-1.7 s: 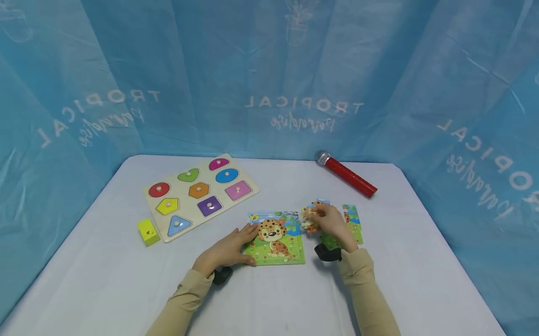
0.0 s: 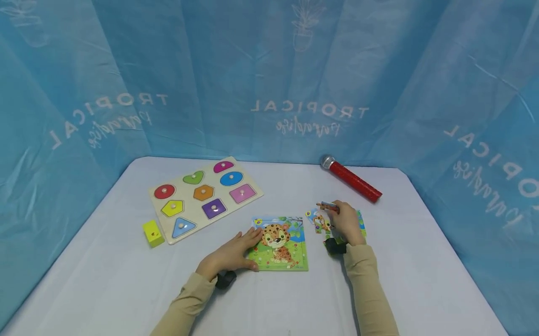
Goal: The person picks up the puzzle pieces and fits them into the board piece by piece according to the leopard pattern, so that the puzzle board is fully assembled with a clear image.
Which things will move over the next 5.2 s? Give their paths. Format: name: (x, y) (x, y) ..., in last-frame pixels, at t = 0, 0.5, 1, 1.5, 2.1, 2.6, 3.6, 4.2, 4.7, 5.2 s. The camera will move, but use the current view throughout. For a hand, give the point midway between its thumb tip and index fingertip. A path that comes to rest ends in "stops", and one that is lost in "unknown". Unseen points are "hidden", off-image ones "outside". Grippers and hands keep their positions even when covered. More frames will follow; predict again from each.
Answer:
leopard forehead puzzle piece: (327, 206) (280, 224) stops
sky puzzle piece with yellow bee: (312, 216) (312, 216) (312, 216) (312, 216) (313, 215) (313, 215) (326, 219) (264, 225) stops
right hand: (322, 207) (280, 219) (276, 225) (276, 224) (297, 212) (310, 215) (318, 218) (265, 222) (259, 221) (316, 198)

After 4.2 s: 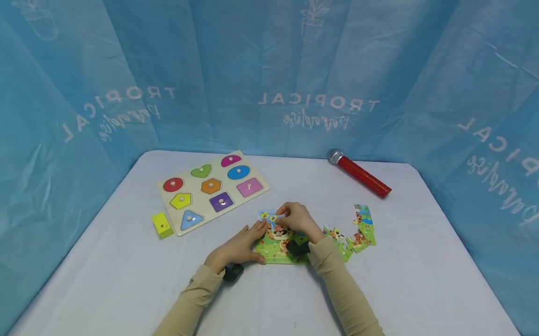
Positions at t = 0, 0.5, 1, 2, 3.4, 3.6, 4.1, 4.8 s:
tree branch corner puzzle piece: (362, 210) (362, 210) (362, 210) (333, 211) (301, 219) stops
blue and green edge puzzle piece: (364, 220) (364, 220) (364, 220) hidden (353, 224) (347, 220) (340, 218) (340, 215)
right hand: (271, 216) (266, 215) (323, 194) (324, 204) (345, 219) (342, 219) (335, 215) (329, 214)

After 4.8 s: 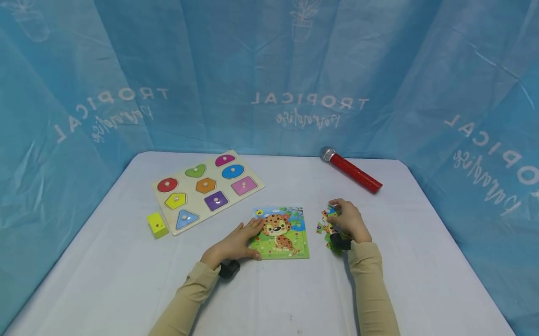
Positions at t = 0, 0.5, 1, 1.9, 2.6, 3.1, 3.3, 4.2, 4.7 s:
blue and green edge puzzle piece: (333, 211) (327, 215) (298, 224) (296, 227) stops
leopard tail corner puzzle piece: hidden hidden (356, 233) (356, 233) (356, 233) (352, 224) (350, 221) (298, 236) (298, 242)
right hand: (323, 211) (320, 213) (290, 223) (287, 221) (349, 225) (346, 218) (343, 215) (291, 230) (288, 236)

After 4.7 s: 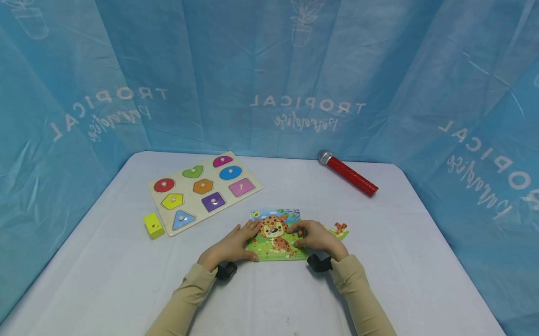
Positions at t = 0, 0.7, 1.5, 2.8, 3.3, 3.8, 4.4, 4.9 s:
leopard paws puzzle piece: (341, 230) (341, 230) (339, 220) (278, 241) (275, 247) stops
leopard cheek and grass puzzle piece: (321, 229) (321, 229) (321, 229) (321, 229) (321, 229) (321, 229) (320, 220) (280, 224)
right hand: (285, 238) (289, 235) (326, 219) (265, 238) (267, 244) (302, 214) (311, 219) (273, 224)

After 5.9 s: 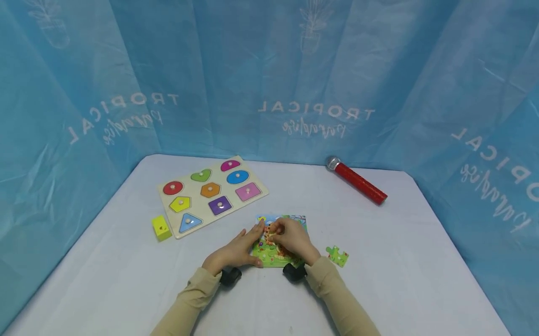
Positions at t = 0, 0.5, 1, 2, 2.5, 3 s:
green grass corner puzzle piece: (338, 256) (338, 256) (338, 256) (334, 249) (331, 230) (272, 241)
right hand: (265, 235) (265, 241) (263, 238) (327, 240) (319, 222) (272, 230)

